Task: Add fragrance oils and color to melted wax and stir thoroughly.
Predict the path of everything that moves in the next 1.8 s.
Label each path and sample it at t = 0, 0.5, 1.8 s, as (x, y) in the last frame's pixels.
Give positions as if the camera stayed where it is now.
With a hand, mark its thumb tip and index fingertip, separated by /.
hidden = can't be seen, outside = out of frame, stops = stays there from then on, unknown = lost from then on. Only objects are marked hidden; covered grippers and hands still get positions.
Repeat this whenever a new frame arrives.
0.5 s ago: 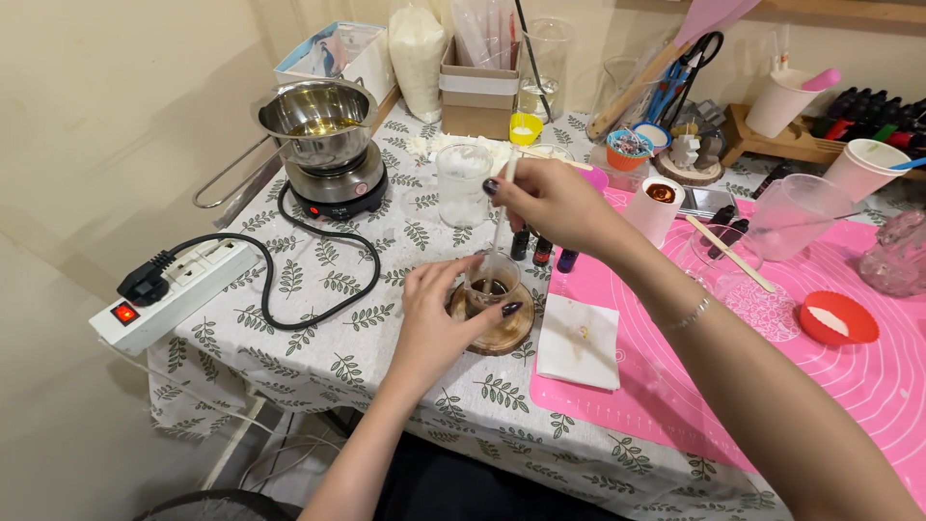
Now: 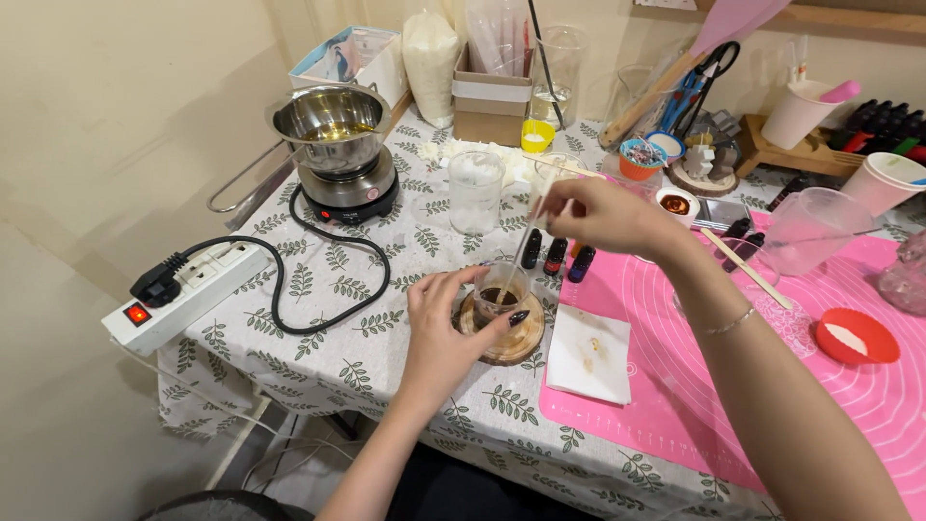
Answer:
small black dye bottle: (531, 249) (585, 201) (635, 331)
left hand: (510, 325)/(479, 272) (488, 324)/(422, 277) (603, 312)/(607, 364)
right hand: (548, 230)/(537, 222) (604, 195)/(600, 191) (650, 344)/(642, 304)

